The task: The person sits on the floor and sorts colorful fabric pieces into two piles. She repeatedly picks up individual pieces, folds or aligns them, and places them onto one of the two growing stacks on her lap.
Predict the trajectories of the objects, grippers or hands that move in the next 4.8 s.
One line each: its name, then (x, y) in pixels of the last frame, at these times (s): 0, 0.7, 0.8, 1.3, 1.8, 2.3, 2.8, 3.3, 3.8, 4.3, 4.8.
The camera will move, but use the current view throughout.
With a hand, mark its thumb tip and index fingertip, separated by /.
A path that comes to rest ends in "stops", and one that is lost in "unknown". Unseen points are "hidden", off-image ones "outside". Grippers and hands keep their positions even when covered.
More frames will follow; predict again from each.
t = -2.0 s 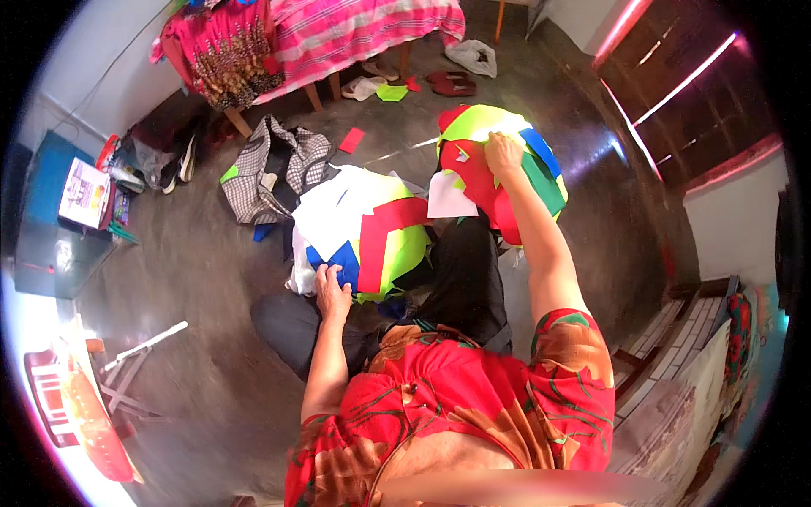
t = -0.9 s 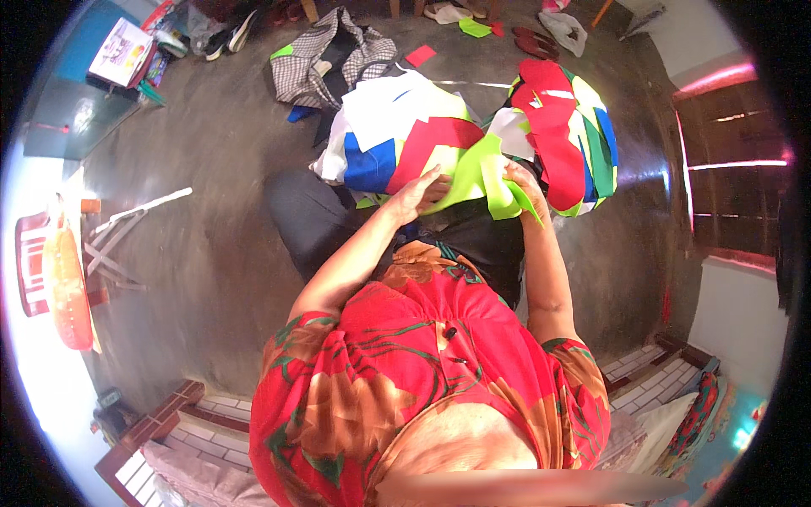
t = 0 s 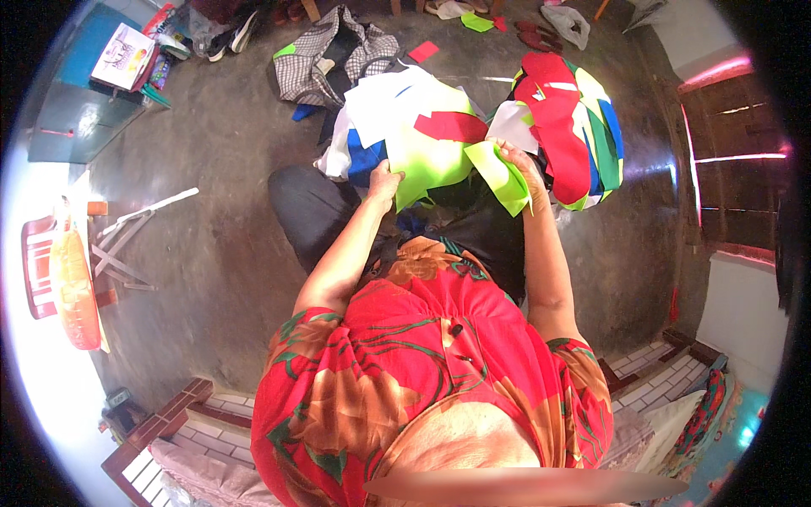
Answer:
neon green fabric piece: (499, 176) (489, 175) (491, 176) (439, 165) (439, 155) stops
large neon green fabric piece: hidden hidden hidden hidden hidden hidden (602, 95) (602, 95) (592, 94) (612, 110) (591, 120)
blue fabric square: (613, 128) (613, 128) (613, 128) (613, 128) (613, 128) (613, 128) (613, 128) (613, 128) (602, 112) hidden hidden
left hand: (404, 172)/(403, 161) (450, 171)/(447, 164) (465, 172)/(466, 169) (429, 115)/(422, 108) (432, 162)/(430, 153) (435, 178)/(436, 174) (411, 187)/(405, 176) (399, 201)/(398, 196) stops
right hand: (500, 155)/(486, 142) (494, 160)/(479, 146) (492, 159)/(476, 147) (511, 136)/(482, 128) (517, 136)/(485, 130) (511, 136)/(482, 132) (500, 143)/(476, 135) (561, 124)/(562, 114) (595, 128)/(609, 116) (630, 127)/(627, 122) (629, 111)/(621, 104)

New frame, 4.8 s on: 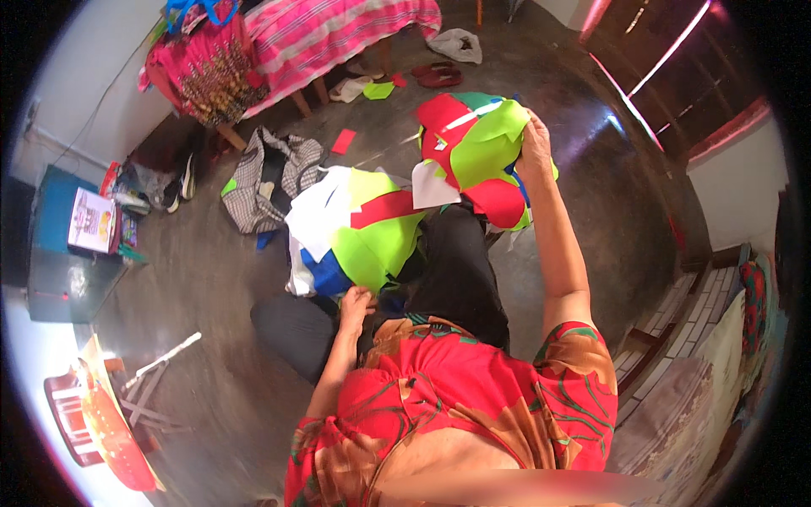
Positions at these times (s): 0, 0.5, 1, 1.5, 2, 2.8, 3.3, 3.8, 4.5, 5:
neon green fabric piece: (376, 247) (376, 247) (376, 247) (376, 247) (378, 248) (335, 225) (379, 203) (368, 202) stops
large neon green fabric piece: (488, 144) (392, 257) (403, 269) (463, 257) (447, 272) (440, 271) stops
left hand: (368, 292)/(369, 288) (400, 270)/(372, 233) (389, 285)/(379, 262) (361, 280)/(358, 274) (355, 261)/(339, 261) (322, 228)/(318, 235) (357, 212)/(353, 211) (363, 237)/(355, 228) (363, 237)/(359, 237) (344, 243)/(346, 244)
right hand: (520, 111)/(510, 110) (395, 214)/(391, 224) (412, 224)/(404, 232) (496, 214)/(476, 213) (461, 254)/(465, 251) (449, 262)/(451, 255) (448, 264)/(452, 257) (450, 262)/(452, 255) stops

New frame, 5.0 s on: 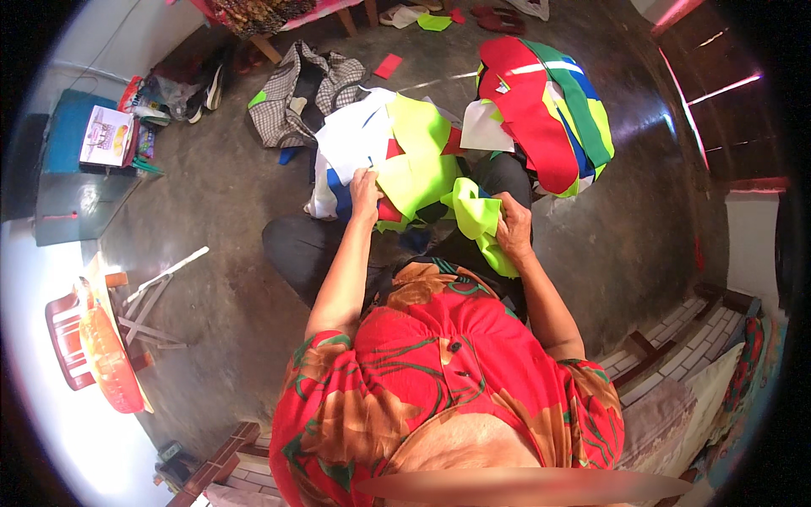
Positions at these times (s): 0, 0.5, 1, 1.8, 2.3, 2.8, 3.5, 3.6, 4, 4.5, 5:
neon green fabric piece: (408, 185) (410, 184) (375, 169) (413, 156) (413, 156) (413, 156) (413, 156) (413, 156) (413, 156) hidden hidden
large neon green fabric piece: (479, 221) (481, 219) (478, 219) (479, 219) (482, 219) (497, 223) (488, 220) (484, 217) (467, 222) (378, 181) (381, 132)
blue fabric square: hidden hidden hidden hidden hidden hidden (501, 185) (499, 183) (511, 197) (504, 203) (503, 202)
left hand: (375, 169)/(377, 171) (391, 193)/(391, 186) (360, 163)/(363, 153) (397, 175)/(388, 162) (448, 202)/(435, 176) (475, 228)/(478, 177) (442, 182)/(461, 165) (440, 185)/(457, 168) (430, 196)/(430, 191) (360, 139)/(370, 132) (333, 136)/(347, 130)
right hand: (491, 208)/(492, 202) (493, 207)/(495, 202) (491, 206)/(492, 202) (492, 205)/(493, 201) (496, 198)/(497, 198) (509, 190)/(502, 196) (502, 196)/(502, 197) (502, 196)/(503, 197) (514, 189)/(518, 193) (521, 181)/(523, 186) (519, 184)/(523, 188)

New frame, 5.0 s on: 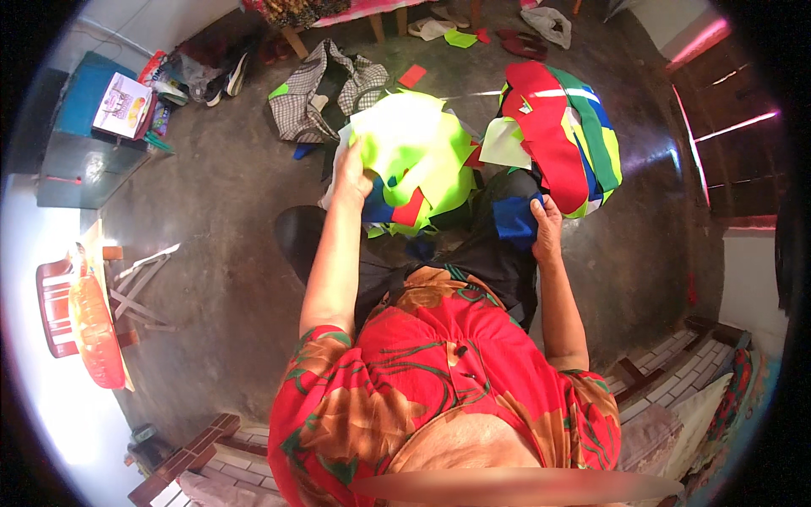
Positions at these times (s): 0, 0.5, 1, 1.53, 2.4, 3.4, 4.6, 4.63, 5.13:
large neon green fabric piece: (403, 137) (398, 151) (401, 155) (402, 167) (402, 169) (417, 167) stops
blue fabric square: (514, 217) (516, 219) (518, 217) (516, 217) (516, 217) (447, 220) (387, 134) stops
left hand: (357, 134)/(371, 131) (381, 185)/(380, 178) (389, 184)/(388, 176) (406, 223)/(406, 221) (400, 229)/(401, 228) (423, 197)/(426, 188) (397, 187)/(389, 161) (403, 196)/(396, 170) (405, 201)/(397, 173)
right hand: (532, 200)/(535, 205) (533, 199)/(536, 204) (533, 198)/(536, 202) (535, 198)/(537, 202) (536, 197)/(537, 201) (500, 205)/(502, 199) (500, 213)/(500, 207) (500, 213)/(500, 207) (538, 196)/(541, 189)

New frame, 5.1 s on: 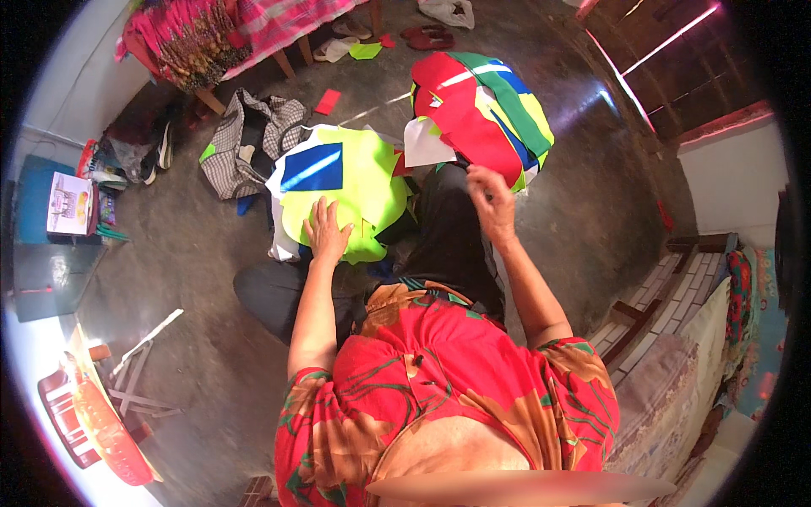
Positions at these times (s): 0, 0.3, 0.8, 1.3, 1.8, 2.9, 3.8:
long red fabric piece: (469, 122) (469, 122) (467, 116) (420, 162) (379, 248) (378, 215) (359, 200)
right hand: (471, 185)/(473, 176) (496, 143)/(511, 133) (493, 124)/(504, 122) (439, 131)/(436, 126) (386, 236)/(376, 216) (393, 170)/(390, 164) (438, 188)/(434, 175)

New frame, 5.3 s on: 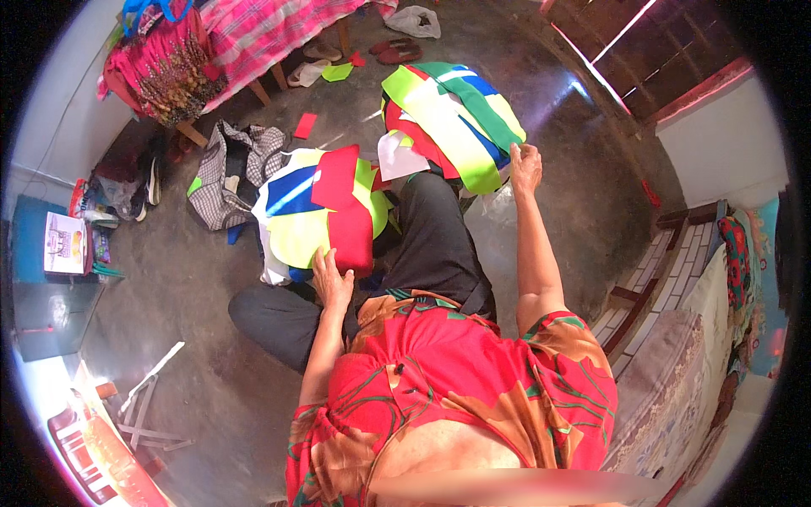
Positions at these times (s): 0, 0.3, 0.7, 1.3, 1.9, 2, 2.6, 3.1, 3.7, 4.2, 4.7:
dark green fabric strip: (480, 109) (479, 104) (484, 96) (391, 114) (341, 247) (341, 239) (320, 204) (294, 186) stops
left hand: (350, 273)/(332, 250) (351, 273)/(334, 250) (351, 272)/(335, 249) (348, 261)/(330, 247) (300, 271)/(326, 245) (282, 268)/(320, 242) (286, 239)/(285, 230) (278, 244)/(265, 239) (311, 265)/(298, 243) stops
right hand: (512, 144)/(522, 146) (506, 145)/(517, 149) (521, 110)/(528, 115) (422, 70)/(414, 53) (365, 207)/(358, 196) (374, 198)/(368, 188) (340, 163)/(338, 154) (355, 153)/(353, 145) (412, 186)/(410, 181) (481, 159)/(496, 146) (478, 153)/(492, 148)

